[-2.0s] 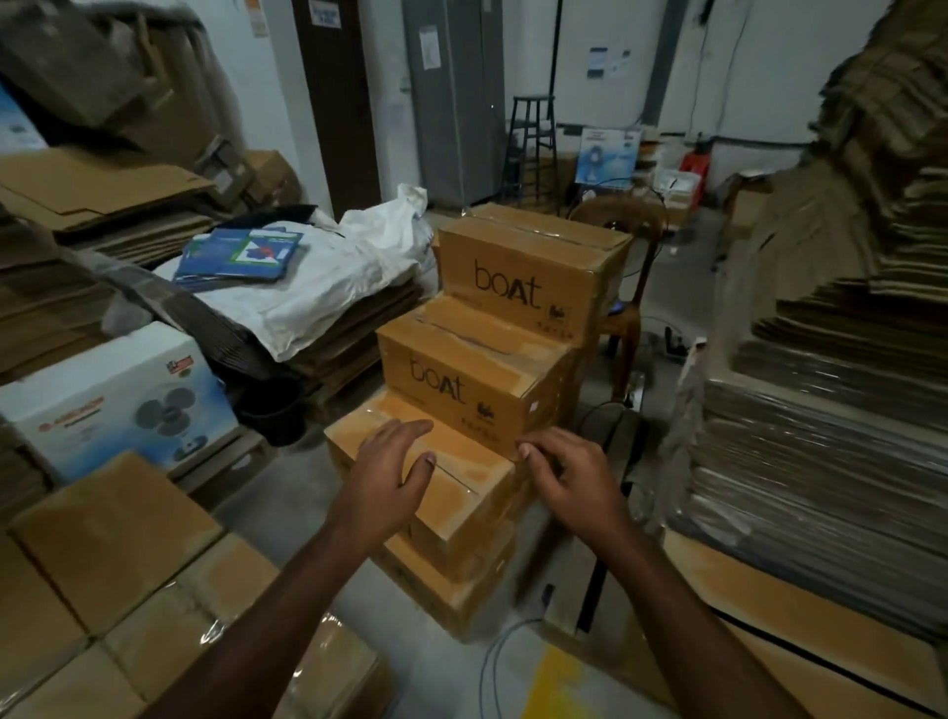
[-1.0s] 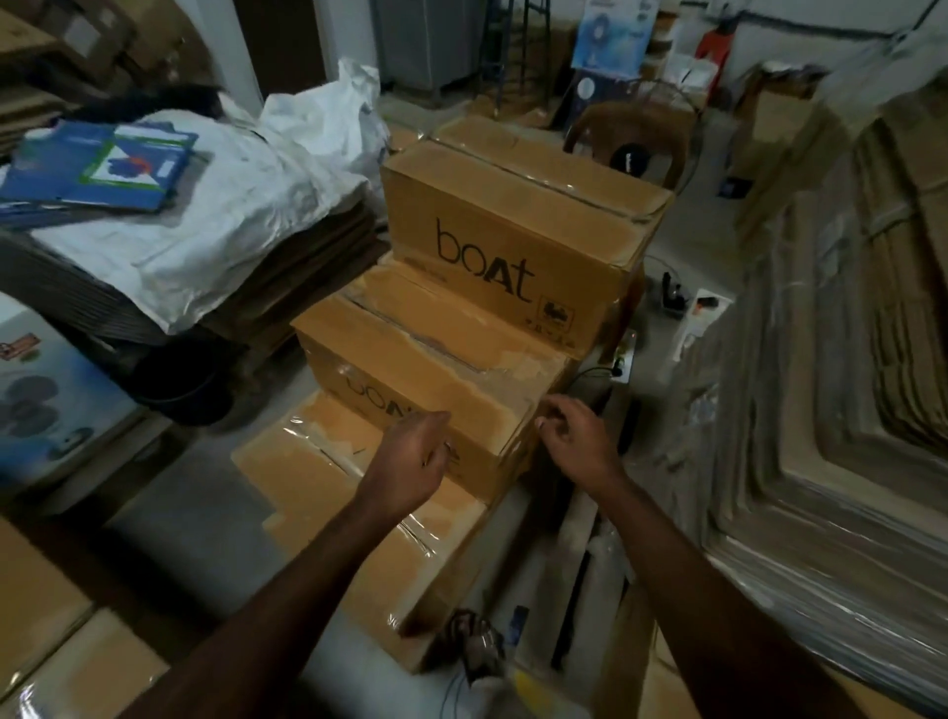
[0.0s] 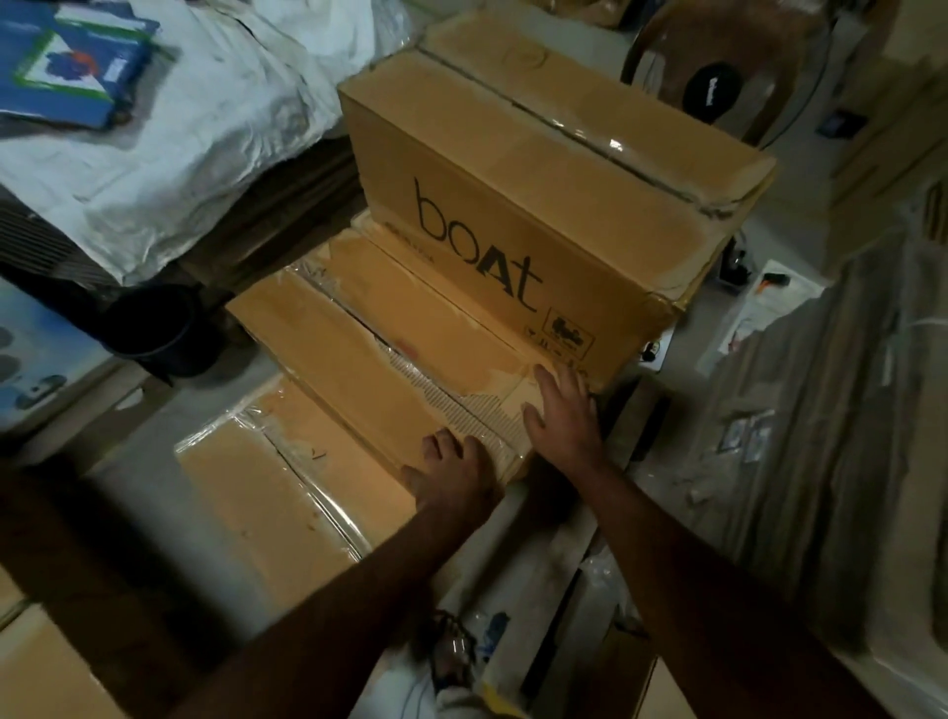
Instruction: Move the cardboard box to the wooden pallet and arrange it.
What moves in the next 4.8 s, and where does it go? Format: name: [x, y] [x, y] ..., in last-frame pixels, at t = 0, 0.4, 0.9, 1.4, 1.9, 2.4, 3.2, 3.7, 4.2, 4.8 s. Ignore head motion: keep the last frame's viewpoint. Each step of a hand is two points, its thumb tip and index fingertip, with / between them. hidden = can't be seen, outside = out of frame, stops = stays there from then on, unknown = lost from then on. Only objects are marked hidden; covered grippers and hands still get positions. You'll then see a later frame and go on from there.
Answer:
brown boAt cardboard box: [548, 190] [536, 188] [533, 187] [531, 180] [453, 256] [447, 260] outside hidden hidden hidden
left hand: [500, 486]/[471, 439] [605, 322]/[555, 286] [702, 288]/[648, 258] [651, 239]/[561, 219] [310, 267]/[331, 278] [311, 351]/[324, 354] unknown
right hand: [527, 404]/[539, 366] [657, 257]/[656, 222] [711, 181]/[733, 172] [747, 135]/[776, 135] [603, 279]/[617, 273] [560, 335]/[599, 329] outside unknown

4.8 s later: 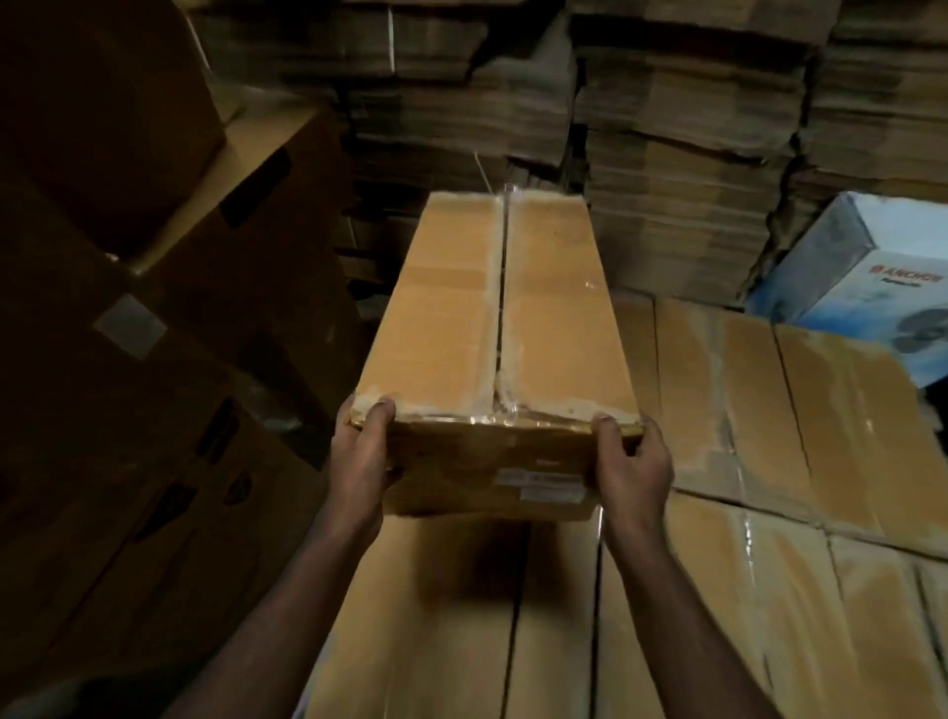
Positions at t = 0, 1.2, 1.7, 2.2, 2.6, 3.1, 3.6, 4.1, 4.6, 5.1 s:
brown boAt cardboard box: [499, 348] [483, 366] stops
left hand: [386, 401]/[382, 388] [420, 425]/[412, 421] [420, 428]/[405, 420] [442, 458]/[428, 423] [442, 457]/[426, 425] [515, 587]/[501, 538] [531, 615]/[528, 576] outside outside unknown
right hand: [601, 414]/[609, 405] [518, 449]/[533, 444] [517, 463]/[529, 449] [496, 479]/[514, 452] [495, 486]/[513, 458] [526, 588]/[552, 543] [658, 703]/[666, 627] outside unknown

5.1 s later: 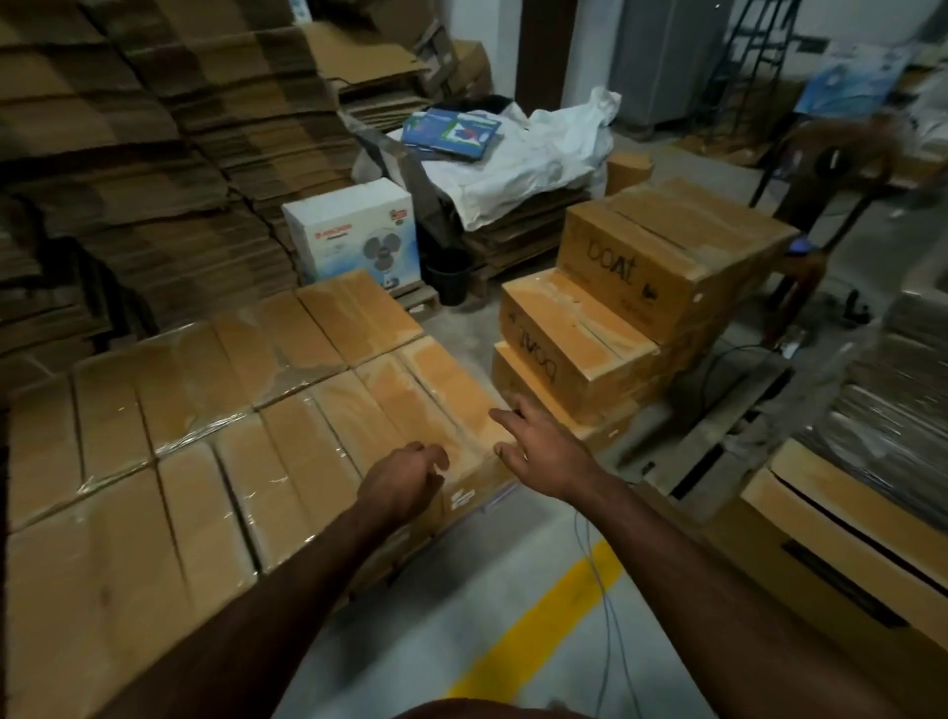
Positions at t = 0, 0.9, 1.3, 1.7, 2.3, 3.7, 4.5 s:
brown boAt box with torn top: [640, 267] [640, 267] [640, 267] [640, 267] [638, 255] [624, 270] [619, 251]
left hand: [442, 470]/[442, 469] [652, 362]/[639, 358] [656, 307]/[647, 317] [670, 269]/[677, 275] [717, 266]/[696, 259] [647, 276]/[639, 284] [617, 241]/[605, 246]
right hand: [496, 442]/[492, 409] [678, 345]/[675, 325] [690, 301]/[687, 285] [708, 277]/[708, 265] [737, 256]/[742, 244] [698, 282]/[702, 286] [687, 243]/[688, 251]

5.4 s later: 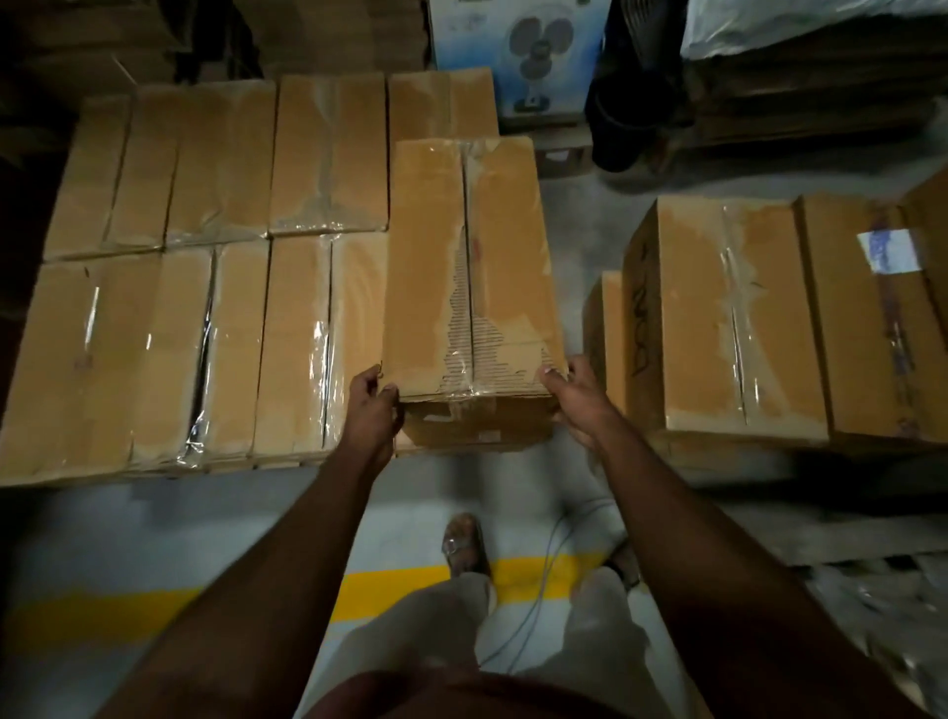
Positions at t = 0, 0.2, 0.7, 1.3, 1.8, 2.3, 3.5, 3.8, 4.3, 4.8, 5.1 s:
brown taped cardboard box: [726, 319] [726, 319] [726, 319] [726, 319] [726, 319] [726, 319] [750, 314] [740, 316] [766, 313] [792, 326] [807, 212]
left hand: [391, 391]/[385, 369] [394, 422]/[388, 395] [395, 432]/[388, 403] [406, 436]/[394, 406] [405, 442]/[390, 409] [477, 373]/[463, 354] [714, 435]/[693, 422] [699, 421]/[690, 412] [737, 331]/[688, 342] [777, 302]/[703, 307] [784, 169]/[715, 179]
right hand: [539, 366]/[546, 362] [536, 391]/[541, 380] [526, 432]/[530, 393] [532, 428]/[537, 386] [535, 431]/[544, 391] [639, 390]/[641, 376] [826, 444]/[834, 435] [797, 427]/[817, 432] [878, 342]/[898, 355] outside outside

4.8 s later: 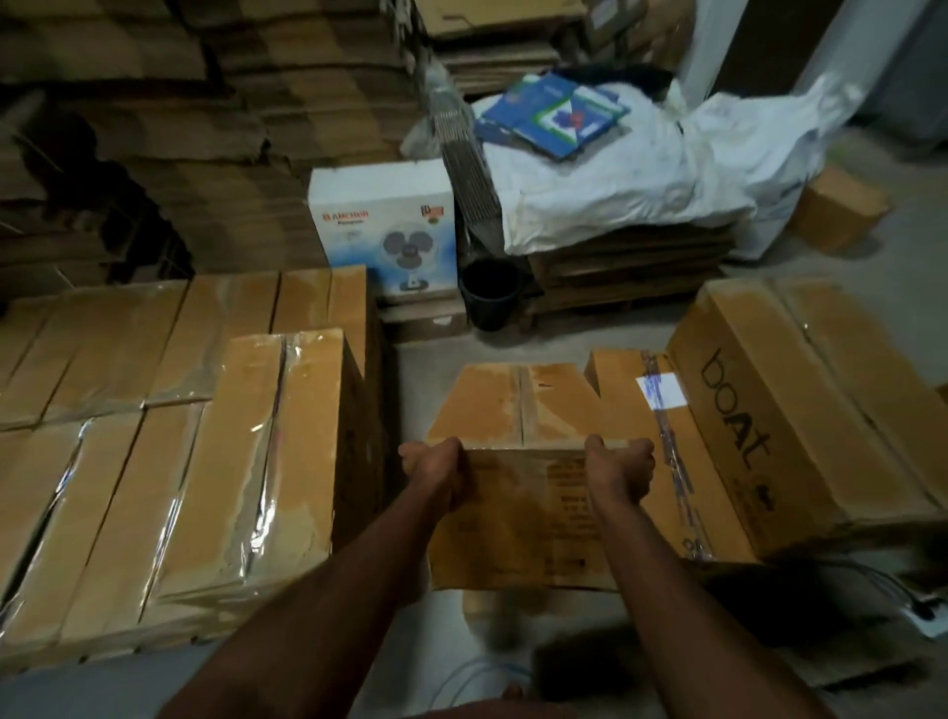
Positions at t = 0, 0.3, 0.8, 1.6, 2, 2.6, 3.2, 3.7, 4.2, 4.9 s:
brown taped cardboard box: [521, 460] [484, 375] [253, 240] outside [29, 422] [96, 446] [129, 459] [136, 462] [144, 461] [135, 478]
left hand: [458, 446]/[422, 451] [386, 361]/[362, 366] [3, 244]/[3, 245] outside outside outside outside outside outside outside
right hand: [591, 439]/[627, 445] [542, 353]/[578, 365] [218, 265]/[277, 278] outside outside/[28, 430] [79, 496]/[116, 490] [115, 600]/[135, 571] [116, 618]/[147, 588] [113, 612]/[150, 586] [28, 576]/[40, 560]

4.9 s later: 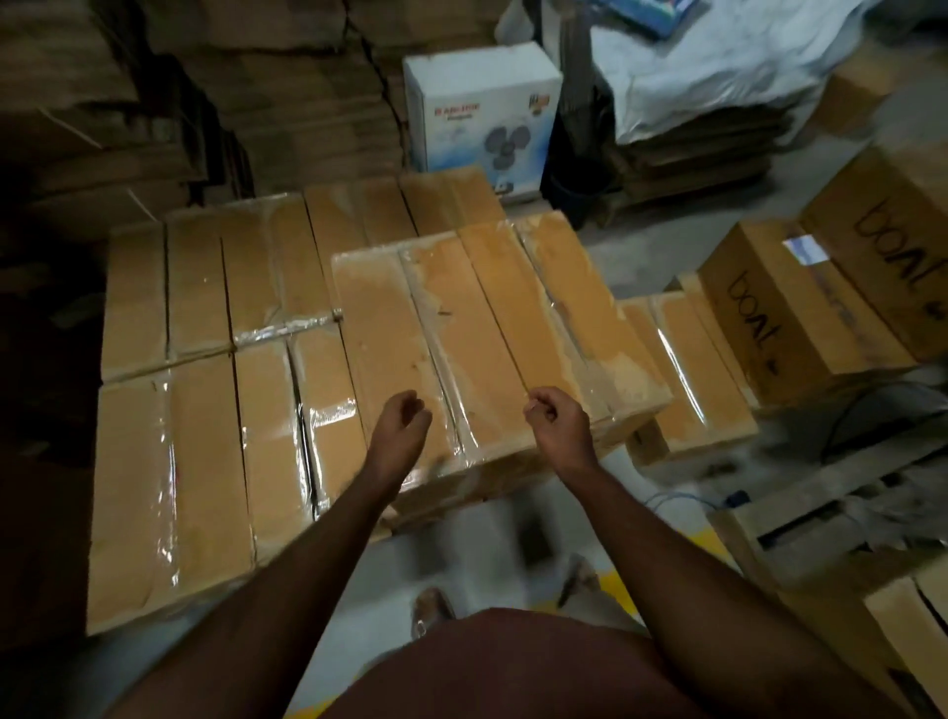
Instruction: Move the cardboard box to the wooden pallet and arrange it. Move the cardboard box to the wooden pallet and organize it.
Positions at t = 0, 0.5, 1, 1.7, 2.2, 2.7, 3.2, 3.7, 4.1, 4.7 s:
brown taped cardboard box: [684, 371] [684, 371] [684, 371] [684, 371] [684, 371] [679, 373] [677, 351] [729, 361] [787, 350] [850, 231]
left hand: [426, 413]/[415, 396] [643, 367]/[645, 363] [929, 358]/[940, 357] [824, 334]/[833, 334] [715, 385]/[725, 386] [685, 435]/[676, 437] [673, 416]/[664, 420] [718, 328]/[681, 341] [794, 296]/[747, 304] [923, 180]/[826, 194]
right hand: [531, 408]/[526, 397] [735, 379]/[725, 381] outside [935, 371]/[926, 367] [802, 399]/[798, 397] [745, 421]/[751, 420] [743, 407]/[750, 413] [804, 318]/[801, 330] [896, 291]/[893, 310] outside

